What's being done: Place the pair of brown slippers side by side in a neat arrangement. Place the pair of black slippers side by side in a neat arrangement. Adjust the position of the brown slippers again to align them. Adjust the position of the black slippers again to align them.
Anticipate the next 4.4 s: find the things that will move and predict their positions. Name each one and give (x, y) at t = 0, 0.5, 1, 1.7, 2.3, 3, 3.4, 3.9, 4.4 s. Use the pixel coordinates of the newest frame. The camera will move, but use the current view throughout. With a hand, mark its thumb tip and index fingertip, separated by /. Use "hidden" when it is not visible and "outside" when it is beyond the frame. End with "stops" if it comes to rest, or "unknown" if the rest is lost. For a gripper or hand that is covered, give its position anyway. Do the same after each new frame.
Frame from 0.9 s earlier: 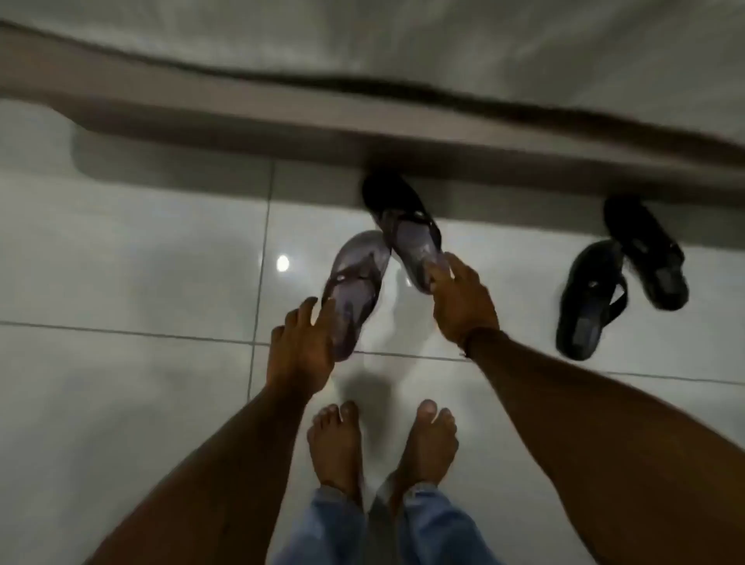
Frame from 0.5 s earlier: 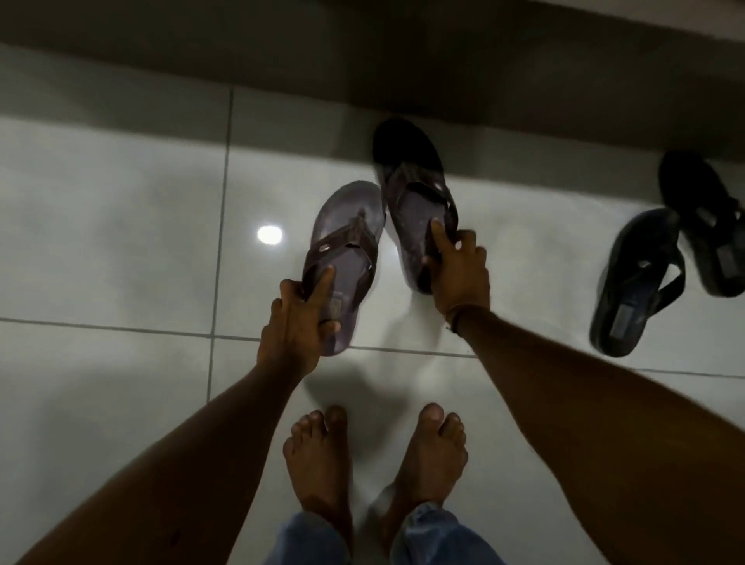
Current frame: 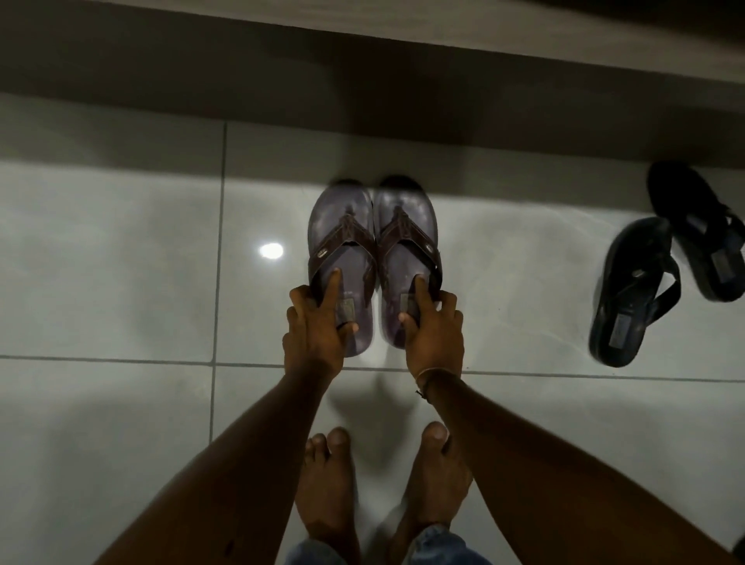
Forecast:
brown right-foot slipper: (407, 259) (409, 263) (409, 263) (409, 263) (409, 263) (403, 268) (400, 275) (402, 277) (408, 277)
black left-foot slipper: (632, 291) (632, 291) (632, 291) (646, 269) stops
black right-foot slipper: (698, 231) (698, 231) (710, 230) (701, 270) stops
left hand: (359, 324)/(332, 268) (362, 334)/(335, 316) (647, 350)/(638, 301) (653, 333)/(655, 273) (500, 359)/(473, 334) (340, 341)/(327, 282) (339, 345)/(325, 286) (345, 344)/(316, 291) (652, 357)/(635, 314)
right hand: (403, 313)/(422, 273) (461, 348)/(478, 315) outside (689, 328)/(707, 295) (552, 354)/(543, 332) (412, 317)/(419, 279) (406, 325)/(416, 286) (416, 328)/(433, 289) (723, 347)/(729, 320)

